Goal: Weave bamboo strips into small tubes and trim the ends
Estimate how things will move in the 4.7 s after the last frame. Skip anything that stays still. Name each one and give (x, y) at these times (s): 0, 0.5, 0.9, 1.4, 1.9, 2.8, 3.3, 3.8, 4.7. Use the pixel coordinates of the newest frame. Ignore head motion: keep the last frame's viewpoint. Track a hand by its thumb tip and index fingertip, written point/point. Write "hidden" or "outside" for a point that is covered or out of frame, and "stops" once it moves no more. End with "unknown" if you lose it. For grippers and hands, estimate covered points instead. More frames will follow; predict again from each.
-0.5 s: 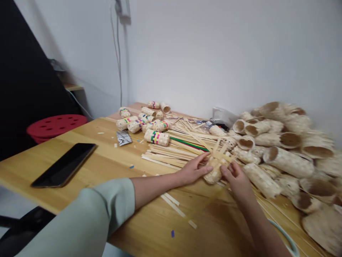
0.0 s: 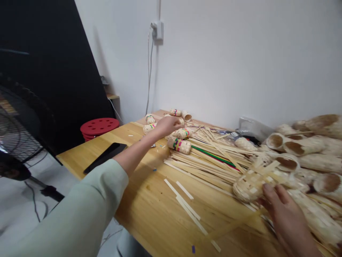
unfinished plain woven bamboo tube: (253, 183) (253, 182) (255, 182) (243, 184) (245, 185) (242, 185) (244, 186) (240, 183) (250, 182)
woven basket with green, pink and yellow bands: (180, 146) (185, 141) (208, 139) (194, 132) (198, 151) (197, 151) (183, 138) (161, 136) (170, 137)
left hand: (182, 127)/(179, 128) (176, 140)/(175, 144) (200, 144)/(200, 145) (187, 131)/(186, 134) (201, 148)/(201, 146) (199, 152)/(197, 137) (183, 135)/(181, 122) (168, 136)/(161, 119) (257, 180)/(251, 164)
right hand: (261, 182)/(259, 182) (260, 184)/(258, 181) (263, 182)/(259, 179) (252, 184)/(246, 181) (254, 182)/(248, 180) (251, 184)/(247, 182) (251, 184)/(246, 181) (250, 184)/(247, 180) (245, 188)/(255, 172)

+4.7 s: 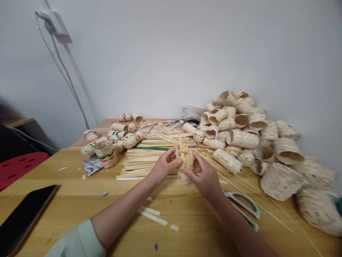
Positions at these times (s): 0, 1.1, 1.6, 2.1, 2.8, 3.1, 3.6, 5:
unfinished plain woven bamboo tube: (185, 162) (184, 165) (182, 175) (182, 175) (182, 177) (181, 178) (182, 177) (178, 172)
left hand: (184, 161)/(184, 147) (179, 153)/(184, 151) (178, 155)/(188, 163) (179, 157)/(191, 162) (180, 158)/(189, 162) (181, 160)/(187, 160) (181, 160)/(186, 160) (170, 153)/(186, 161)
right hand: (183, 168)/(189, 151) (194, 161)/(192, 149) (193, 161)/(190, 157) (192, 161)/(190, 160) (190, 162)/(192, 165) (189, 163)/(191, 165) (190, 162)/(188, 163) (195, 160)/(192, 158)

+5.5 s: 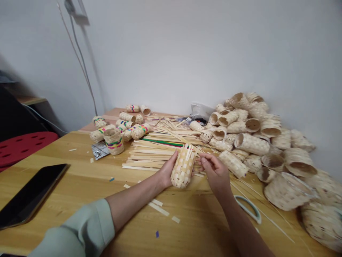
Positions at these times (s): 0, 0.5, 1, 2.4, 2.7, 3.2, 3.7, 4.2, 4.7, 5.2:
unfinished plain woven bamboo tube: (183, 168) (186, 169) (188, 168) (188, 170) (188, 170) (188, 170) (185, 169) (185, 171) (185, 173) (188, 175)
left hand: (178, 150)/(194, 161) (183, 150)/(192, 157) (187, 153)/(189, 148) (193, 160)/(192, 150) (193, 160)/(191, 148) (192, 161)/(191, 149) (191, 160)/(191, 149) (190, 158)/(191, 152) (192, 160)/(192, 155) (194, 167)/(194, 157)
right hand: (202, 158)/(199, 156) (198, 161)/(200, 160) (196, 160)/(198, 158) (198, 162)/(194, 156) (198, 162)/(194, 156) (198, 162)/(195, 160) (197, 163)/(195, 163) (197, 163)/(195, 165) (196, 162)/(192, 159) (197, 164)/(197, 164)

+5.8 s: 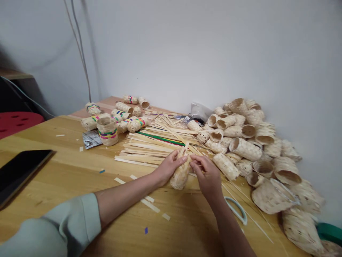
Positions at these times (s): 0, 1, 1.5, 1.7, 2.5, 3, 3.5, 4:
unfinished plain woven bamboo tube: (181, 172) (180, 172) (180, 173) (180, 173) (182, 164) (189, 156) (188, 158) (189, 159)
left hand: (187, 157)/(188, 152) (188, 157)/(188, 153) (189, 161)/(189, 150) (187, 156)/(189, 150) (183, 149)/(183, 138) (184, 155)/(185, 138) (189, 162)/(189, 146) (192, 168)/(191, 141)
right hand: (192, 162)/(190, 157) (191, 163)/(189, 165) (191, 162)/(189, 162) (191, 164)/(190, 163) (193, 162)/(198, 145) (184, 165)/(194, 147) (191, 162)/(194, 147) (194, 160)/(195, 146)

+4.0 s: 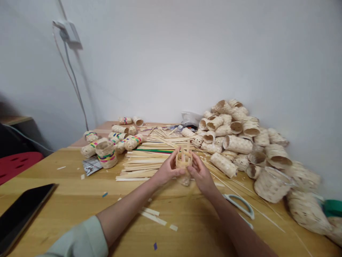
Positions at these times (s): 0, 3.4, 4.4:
unfinished plain woven bamboo tube: (184, 164) (170, 156) (173, 168)
scissors with pale green handles: (237, 206) (228, 180) (195, 195)
left hand: (186, 171)/(184, 148) (174, 173)/(168, 148) (178, 182)/(172, 157)
right hand: (188, 164)/(188, 151) (216, 184)/(218, 167) (185, 193)/(190, 179)

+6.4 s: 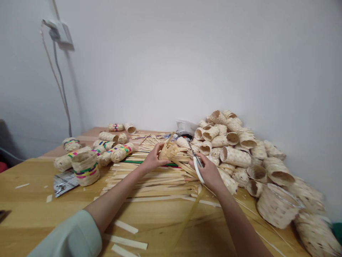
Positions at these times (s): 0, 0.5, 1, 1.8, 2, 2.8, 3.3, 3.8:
unfinished plain woven bamboo tube: (169, 152) (172, 156) (174, 156) (174, 159) (172, 160) (170, 164) (170, 167) (176, 162)
scissors with pale green handles: (196, 163) (194, 168) (195, 169) (197, 171) (197, 170) (199, 175) stops
left hand: (171, 162)/(168, 144) (172, 168)/(174, 149) (171, 169)/(174, 150) (168, 165)/(174, 153) (167, 165)/(174, 153) (164, 161)/(174, 161) (164, 160)/(176, 165) (171, 165)/(175, 153)
right hand: (191, 162)/(192, 154) (190, 168)/(189, 157) (190, 169)/(187, 159) (191, 171)/(189, 161) (192, 171)/(189, 161) (194, 177)/(193, 166) (192, 179)/(189, 166) (193, 175)/(191, 167)

